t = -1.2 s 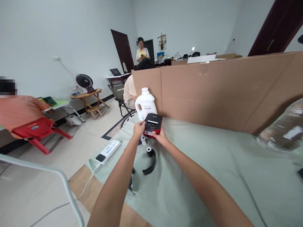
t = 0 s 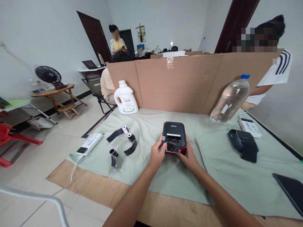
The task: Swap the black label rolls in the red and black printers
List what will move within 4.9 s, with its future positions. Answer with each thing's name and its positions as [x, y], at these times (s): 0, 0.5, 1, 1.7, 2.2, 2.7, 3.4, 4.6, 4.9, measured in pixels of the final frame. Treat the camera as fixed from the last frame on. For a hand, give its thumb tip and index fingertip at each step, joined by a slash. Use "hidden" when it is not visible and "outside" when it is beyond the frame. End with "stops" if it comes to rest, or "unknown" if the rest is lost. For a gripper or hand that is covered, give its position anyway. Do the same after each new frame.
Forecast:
black label roll with white core: [173, 145] [171, 145] [171, 145] [171, 144] [171, 144] [171, 136] [160, 120] [138, 123] [138, 123]
black label roll with curled strip: [131, 141] [131, 141] [131, 141] [131, 141] [131, 141] [131, 141] [131, 141] [131, 139] [133, 129]
left hand: [165, 143]/[163, 134] [163, 142]/[162, 134] [163, 143]/[164, 138] [161, 142]/[164, 141] [161, 143]/[164, 143] [160, 143]/[164, 142] [160, 143]/[164, 142] [155, 138]/[157, 139] [157, 139]/[159, 140]
right hand: [175, 150]/[185, 134] [174, 150]/[184, 134] [174, 150]/[184, 135] [175, 151]/[183, 135] [177, 152]/[183, 136] [176, 132]/[171, 133] [158, 114]/[160, 110] [125, 137]/[128, 135] [134, 130]/[132, 127]

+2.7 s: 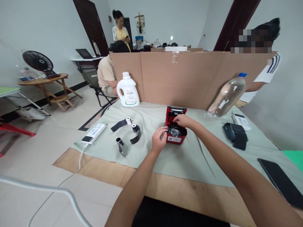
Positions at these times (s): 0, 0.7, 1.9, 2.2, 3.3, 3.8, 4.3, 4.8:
black label roll with white core: [174, 127] [166, 111] [141, 115] stops
black label roll with curled strip: [136, 131] [136, 131] [136, 129] [139, 120] [176, 122] [176, 126] stops
left hand: [166, 132]/[169, 132] [165, 132]/[169, 131] [161, 127]/[162, 129] [161, 129]/[163, 130] [181, 122]/[179, 119] [173, 127]/[172, 119] [170, 137]/[175, 131] [173, 140]/[175, 131]
right hand: [178, 123]/[174, 125] [165, 105]/[166, 102] [130, 128]/[132, 126] [141, 120]/[138, 118] [180, 118]/[182, 106] [179, 124]/[174, 119] stops

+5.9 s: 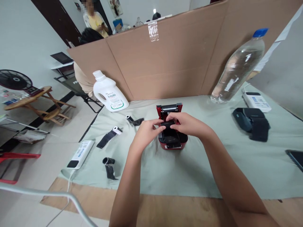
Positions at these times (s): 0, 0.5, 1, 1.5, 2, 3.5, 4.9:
red and black label printer: [171, 131] [171, 131] [172, 129] [172, 131] [172, 130] [170, 130] [141, 108]
black label roll with white core: [131, 120] [131, 120] [131, 120] [131, 120] [131, 120] [132, 120] [127, 136]
black label roll with curled strip: [169, 127] [170, 130] [173, 132] [173, 139] [174, 141] [174, 141] [137, 115]
left hand: [165, 127]/[166, 123] [158, 129]/[159, 122] [168, 139]/[176, 139] [164, 148]/[174, 144] [166, 146]/[161, 128] [128, 124]/[125, 114] [128, 107]/[132, 100]
right hand: [173, 126]/[168, 125] [176, 125]/[171, 125] [180, 114]/[179, 118] [182, 118]/[177, 118] [182, 129]/[175, 116] unknown

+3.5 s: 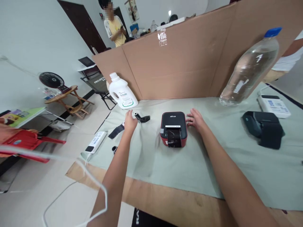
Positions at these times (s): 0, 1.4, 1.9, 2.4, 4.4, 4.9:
red and black label printer: [174, 129] [148, 106] [125, 111] stops
small black label printer: [261, 126] [261, 126] [261, 126] [261, 126] [181, 127] [181, 128]
black label roll with white core: [139, 117] [133, 131] stops
black label roll with curled strip: [174, 137] [143, 112] [121, 115] stops
black label roll with long strip: [271, 135] hidden hidden hidden [181, 133] [181, 133]
left hand: [135, 120]/[134, 111] [136, 104]/[139, 99] [116, 108]/[120, 107] [114, 109]/[114, 107] outside outside

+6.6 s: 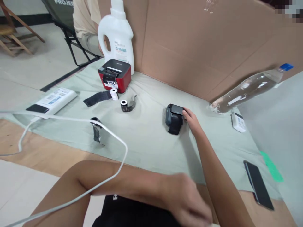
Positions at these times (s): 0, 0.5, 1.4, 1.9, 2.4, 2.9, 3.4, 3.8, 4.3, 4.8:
black label roll with long strip: [176, 124] [176, 124] [176, 124] [175, 118] [174, 118] [178, 86] [118, 111] [115, 100] [108, 100] [112, 104]
left hand: [196, 219]/[190, 218] [180, 172]/[187, 158] [174, 96]/[173, 101] [174, 106]/[173, 107] [174, 112]/[174, 109] [172, 82]/[174, 90] [127, 107]/[121, 105] [122, 99]/[113, 101] [115, 97]/[104, 103] [118, 103]/[108, 105]
right hand: [183, 109]/[182, 106] [187, 114]/[183, 108] [185, 112]/[183, 106] stops

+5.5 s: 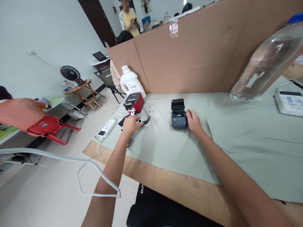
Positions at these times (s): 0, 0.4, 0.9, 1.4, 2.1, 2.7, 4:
small black label printer: [179, 117] [179, 111] [179, 111] [179, 111] [179, 111] [178, 114] [180, 130]
black label roll with white core: [140, 122] [160, 125] [167, 122] [176, 118] [178, 120] [179, 121] [183, 139]
left hand: [142, 122]/[141, 121] [157, 116]/[158, 118] [163, 117]/[164, 113] [178, 112]/[180, 107] [177, 113]/[178, 112] [174, 116]/[175, 111] [175, 126]/[175, 120]
right hand: [187, 112]/[186, 109] [171, 121]/[164, 109] [174, 123]/[167, 117] [203, 105]/[206, 99] [201, 111]/[203, 107] [183, 109]/[183, 102] [184, 128]/[184, 118]

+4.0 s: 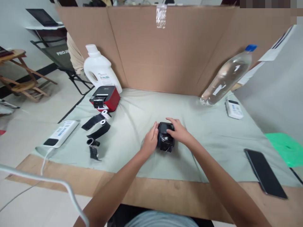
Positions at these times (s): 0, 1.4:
small black label printer: [166, 136] [222, 120]
black label roll with white core: [165, 142] [227, 123]
left hand: [157, 128]/[157, 121] [70, 93]/[68, 87]
right hand: [165, 130]/[165, 119] [166, 115]/[167, 105]

